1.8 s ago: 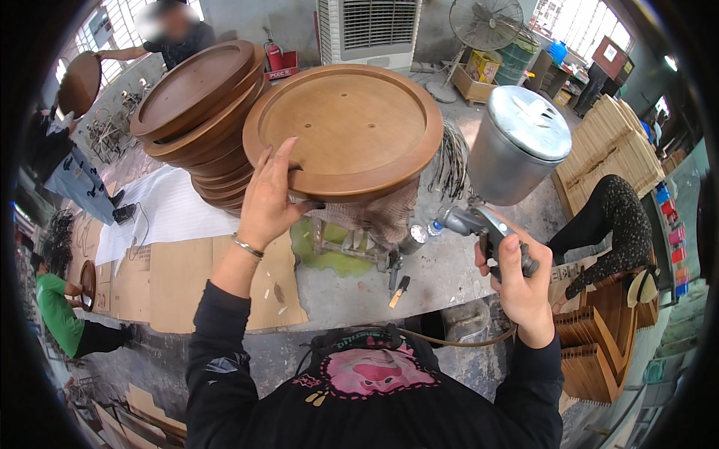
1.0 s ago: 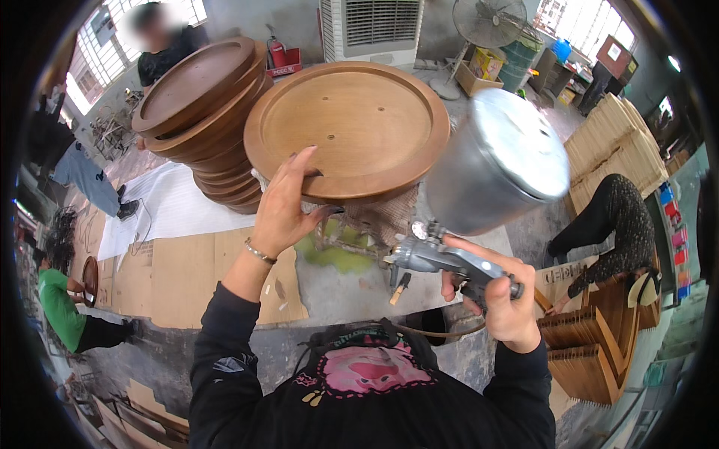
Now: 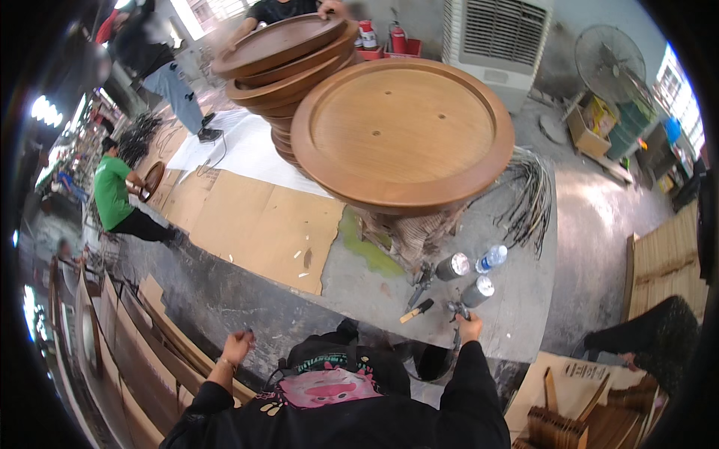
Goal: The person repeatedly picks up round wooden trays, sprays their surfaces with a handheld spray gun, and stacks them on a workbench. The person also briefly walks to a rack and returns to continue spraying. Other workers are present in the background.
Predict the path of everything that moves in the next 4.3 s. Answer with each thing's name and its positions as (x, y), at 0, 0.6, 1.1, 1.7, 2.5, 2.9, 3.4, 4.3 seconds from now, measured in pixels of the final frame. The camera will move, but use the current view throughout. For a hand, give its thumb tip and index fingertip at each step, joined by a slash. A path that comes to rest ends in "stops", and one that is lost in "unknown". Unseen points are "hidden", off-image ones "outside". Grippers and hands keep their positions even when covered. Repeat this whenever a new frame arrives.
round wooden tray: (401, 132) (425, 124) (374, 169) (284, 130) (272, 62) (273, 52) stops
metal spray gun with paint cup: (469, 301) (467, 305) (456, 321) stops
left hand: (251, 331)/(253, 335) (331, 118)/(329, 118) (272, 188)/(269, 165) (191, 159)/(191, 146) (226, 79)/(226, 77) (240, 72)/(235, 73) (211, 150)/(227, 145) (358, 353)/(369, 340)
right hand: (457, 315)/(465, 312) (462, 337)/(457, 341) (471, 289)/(443, 273) (358, 158)/(354, 147) (328, 25)/(323, 59) (340, 20)/(339, 60) (358, 272)/(352, 289) outside

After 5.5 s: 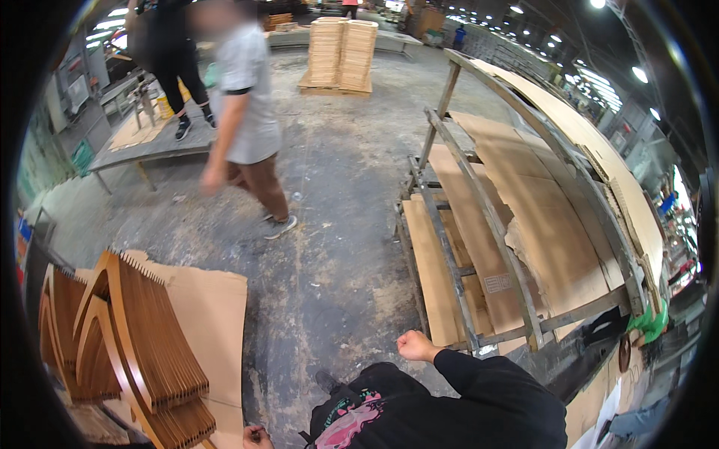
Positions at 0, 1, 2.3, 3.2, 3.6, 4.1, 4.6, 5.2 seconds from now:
left hand: (262, 430)/(263, 427) (279, 294)/(281, 297) (277, 328)/(275, 333) (432, 408)/(437, 405) (427, 401)/(425, 403) (373, 389)/(367, 381) outside/(403, 446) outside
right hand: (402, 348)/(400, 351) (464, 183)/(480, 187) (349, 228)/(353, 222) (256, 337)/(262, 332) outside outside outside outside

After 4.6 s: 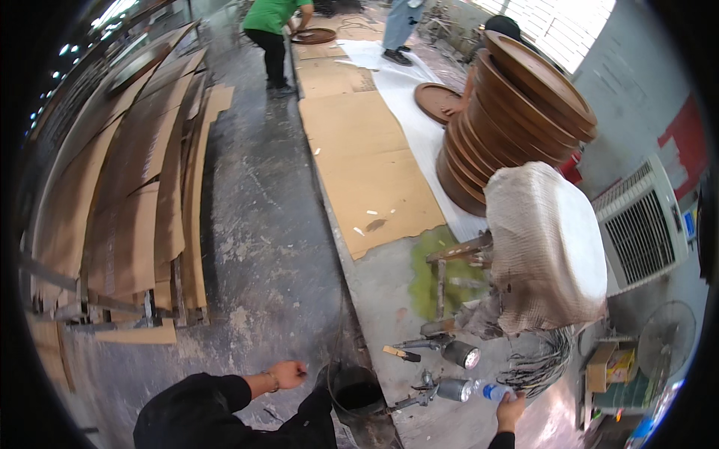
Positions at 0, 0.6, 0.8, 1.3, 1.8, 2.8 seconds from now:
clear plastic water bottle with blue label: (498, 393) outside (424, 438) (430, 433) (432, 438) (434, 425)
small plastic bottle cap: (512, 396) hidden hidden hidden (465, 447) (502, 428)
left hand: (305, 377)/(302, 372) outside/(428, 444) (415, 447)/(425, 424) (422, 442)/(431, 416) outside/(438, 427) outside/(461, 407)
right hand: (507, 395)/(515, 393) outside (450, 431)/(463, 435) (445, 428)/(464, 436) (453, 438)/(464, 437) (495, 426)/(488, 408)

